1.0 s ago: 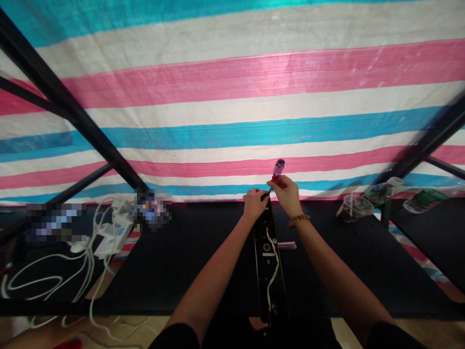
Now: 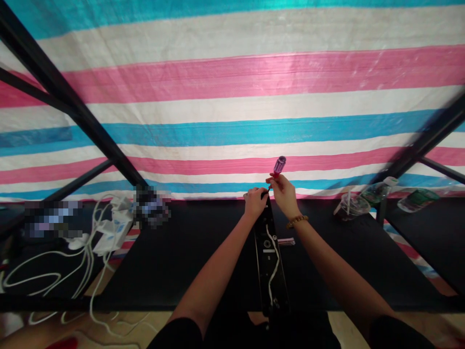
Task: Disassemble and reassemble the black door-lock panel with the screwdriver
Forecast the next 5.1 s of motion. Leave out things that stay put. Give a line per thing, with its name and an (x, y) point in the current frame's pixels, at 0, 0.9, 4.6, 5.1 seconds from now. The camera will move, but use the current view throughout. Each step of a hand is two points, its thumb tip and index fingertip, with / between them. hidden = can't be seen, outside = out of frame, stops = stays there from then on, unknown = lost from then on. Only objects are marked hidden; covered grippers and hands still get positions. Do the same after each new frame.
screwdriver with purple and red handle: (276, 174) (284, 175) (305, 221) (305, 221)
flat black cover plate: (270, 251) (270, 248) (343, 255) (340, 247)
right hand: (271, 181)/(269, 179) (276, 182)/(273, 183) (339, 226)/(337, 226) (329, 223)/(325, 223)

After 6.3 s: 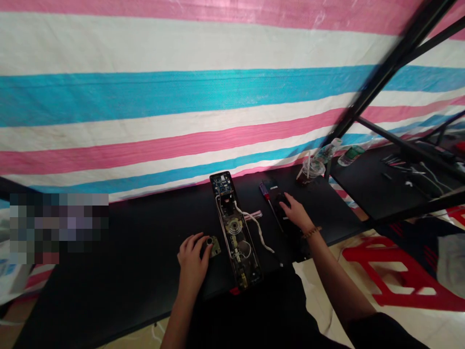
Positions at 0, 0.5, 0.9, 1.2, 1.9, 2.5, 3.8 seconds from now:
flat black cover plate: (291, 223) (288, 224) (278, 227) stops
small metal ring: (234, 226) (234, 226) (233, 225) (208, 233) (204, 243) stops
short white connector cable: (260, 233) (260, 233) (260, 233) (260, 233) (241, 211) (263, 235) (266, 235)
left hand: (207, 244)/(208, 238) (227, 230)/(225, 222) (231, 227)/(231, 222) (209, 235)/(206, 231) (204, 249)/(202, 241) (216, 196)/(216, 198) (223, 216)/(223, 213)
right hand: (280, 203)/(281, 195) (275, 212)/(272, 200) (270, 215)/(266, 203) (264, 213)/(258, 208) (235, 212)/(233, 201) (232, 197)/(230, 194) (247, 192)/(242, 190)

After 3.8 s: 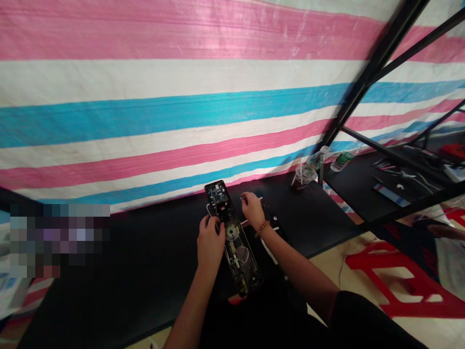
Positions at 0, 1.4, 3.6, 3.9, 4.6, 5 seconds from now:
short white connector cable: (262, 241) (256, 218) stops
left hand: (220, 223)/(220, 221) (230, 240)/(224, 230) (322, 307)/(301, 294) (316, 301)/(301, 282) (309, 287)/(294, 280) (211, 246)/(214, 262)
right hand: (244, 200)/(239, 198) (209, 219)/(208, 219) (234, 211)/(231, 210) (234, 210)/(231, 211) (229, 207)/(228, 216) (228, 205)/(225, 215)

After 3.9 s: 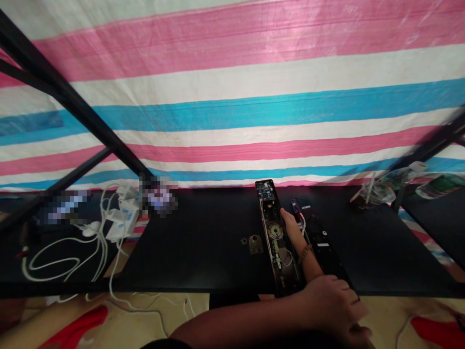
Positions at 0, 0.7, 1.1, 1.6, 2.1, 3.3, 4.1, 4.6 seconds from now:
left hand: (375, 345)/(354, 314) (366, 324)/(344, 306) (267, 237)/(266, 252) (168, 201)/(164, 194) (226, 228)/(227, 223) (232, 226)/(231, 227) (232, 227)/(234, 229) (233, 228)/(236, 230)

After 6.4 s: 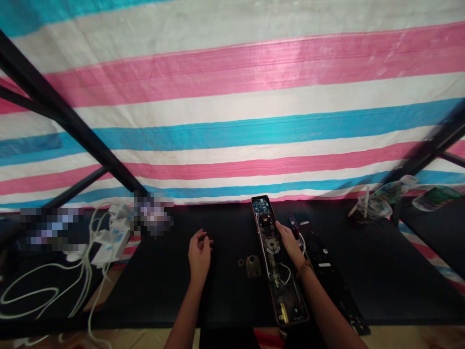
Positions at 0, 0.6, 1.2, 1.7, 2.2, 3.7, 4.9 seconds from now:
left hand: (206, 236)/(204, 233) (175, 216)/(167, 211) (218, 240)/(217, 236) (218, 240)/(218, 237) (218, 240)/(219, 237) (218, 240)/(219, 237) (181, 219)/(174, 213)

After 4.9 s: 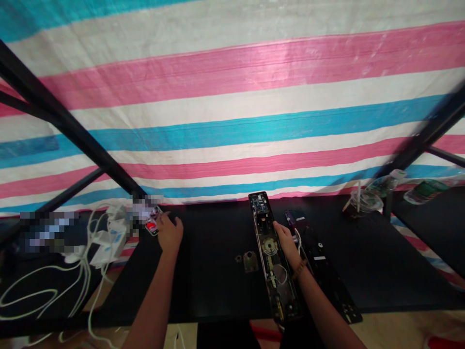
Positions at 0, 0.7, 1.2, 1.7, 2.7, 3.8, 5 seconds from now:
left hand: (179, 219)/(172, 214) (209, 238)/(210, 235) stops
right hand: (274, 222)/(268, 227) (273, 220)/(270, 229) (270, 215)/(270, 228) (268, 215)/(269, 227) (270, 217)/(269, 228) (274, 222)/(269, 228) (269, 214)/(268, 227)

